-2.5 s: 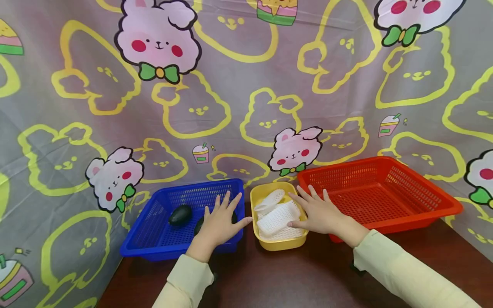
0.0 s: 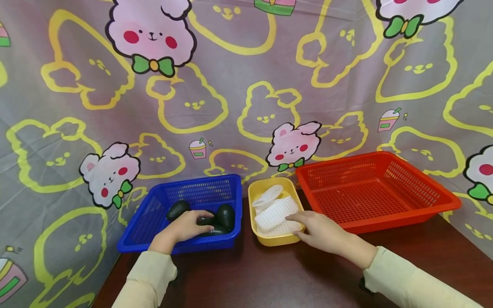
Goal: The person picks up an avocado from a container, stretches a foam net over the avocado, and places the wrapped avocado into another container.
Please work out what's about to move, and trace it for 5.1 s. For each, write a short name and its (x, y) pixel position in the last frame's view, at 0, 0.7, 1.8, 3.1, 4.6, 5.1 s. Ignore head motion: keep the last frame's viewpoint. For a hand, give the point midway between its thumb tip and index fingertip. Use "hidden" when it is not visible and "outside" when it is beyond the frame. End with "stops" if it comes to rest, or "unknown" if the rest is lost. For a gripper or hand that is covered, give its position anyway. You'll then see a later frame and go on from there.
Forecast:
dark green avocado: (216, 231) (216, 231) (219, 230) (218, 229) (214, 218) (211, 219)
left hand: (213, 223) (216, 229) (216, 233) (218, 234) (217, 220) (215, 219)
right hand: (290, 227) (294, 234) (303, 233) (302, 234) (301, 235) (298, 232)

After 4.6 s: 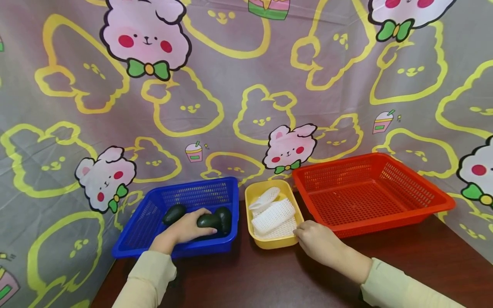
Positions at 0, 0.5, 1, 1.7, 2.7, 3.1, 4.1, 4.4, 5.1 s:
dark green avocado: (209, 222) (205, 222) (206, 221) (205, 222) (215, 224) (221, 228) (250, 247) (258, 252) (272, 267)
left hand: (213, 223) (211, 223) (211, 220) (212, 222) (224, 226) (231, 229) (260, 251) (267, 257) (280, 273)
right hand: (298, 237) (295, 234) (294, 229) (288, 221) (284, 212) (282, 211) (278, 212) stops

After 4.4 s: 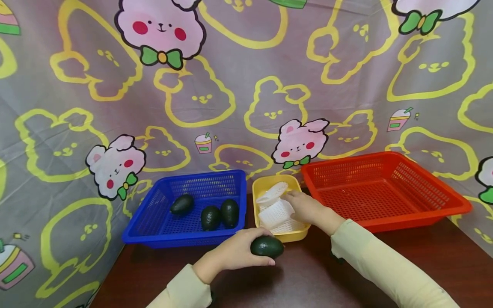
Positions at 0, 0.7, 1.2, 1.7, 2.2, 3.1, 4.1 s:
dark green avocado: (266, 246) (279, 262) stops
left hand: (275, 252) (287, 268) (290, 272) (292, 271) (292, 270) (289, 266) (283, 247)

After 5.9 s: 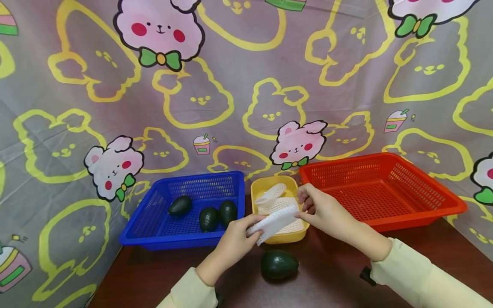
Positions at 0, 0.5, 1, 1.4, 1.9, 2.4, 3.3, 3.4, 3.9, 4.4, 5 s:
white foam net sleeve: (274, 223) (276, 226) (271, 243) (274, 256) (288, 269) (281, 268) (277, 268) (280, 270) (283, 275) (277, 271) (280, 270)
left hand: (265, 226) (271, 231) (278, 227) (286, 230) (280, 250) (271, 249) (281, 245) (281, 249) (276, 261) (267, 255) (273, 253)
right hand: (298, 209) (292, 223) (287, 236) (285, 243) (288, 252) (293, 251) (286, 258) (285, 259) (284, 259) (293, 260) (292, 257)

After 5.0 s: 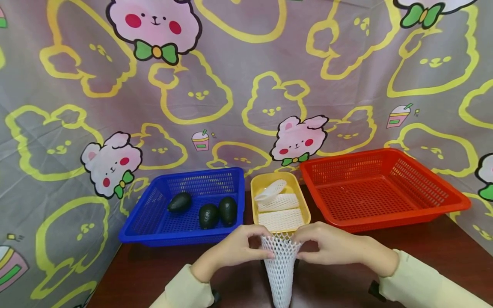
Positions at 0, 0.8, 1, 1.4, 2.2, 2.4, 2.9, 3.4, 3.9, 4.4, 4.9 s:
white foam net sleeve: (280, 269) (272, 270) (273, 271) (279, 270) (289, 225) (289, 229) (298, 234) (305, 250) (308, 253) (313, 249) (319, 254)
left hand: (273, 252) (262, 254) (263, 255) (271, 245) (260, 240) (265, 241) (271, 243) (280, 249) (286, 248) (276, 252) (274, 253)
right hand: (292, 256) (292, 261) (295, 262) (294, 260) (307, 231) (309, 237) (325, 228) (300, 243) (293, 250) (305, 254) (313, 261)

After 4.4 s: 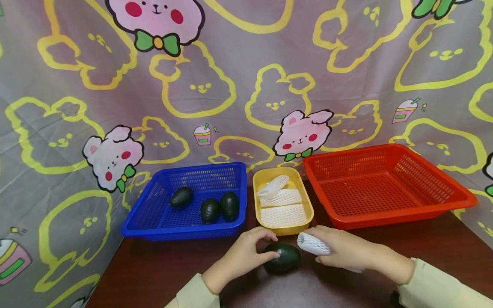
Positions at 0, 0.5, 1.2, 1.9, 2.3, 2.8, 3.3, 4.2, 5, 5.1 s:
white foam net sleeve: (316, 246) (322, 251) (316, 258) (305, 258) (303, 259) (299, 259) (296, 259) (300, 258) (295, 258) (295, 258)
left hand: (279, 248) (276, 249) (279, 256) (280, 257) (280, 258) (281, 259) (284, 261) (277, 258) stops
right hand: (308, 250) (316, 258) (309, 264) (297, 264) (294, 264) (290, 267) (286, 267) (297, 263) (289, 264) (288, 264)

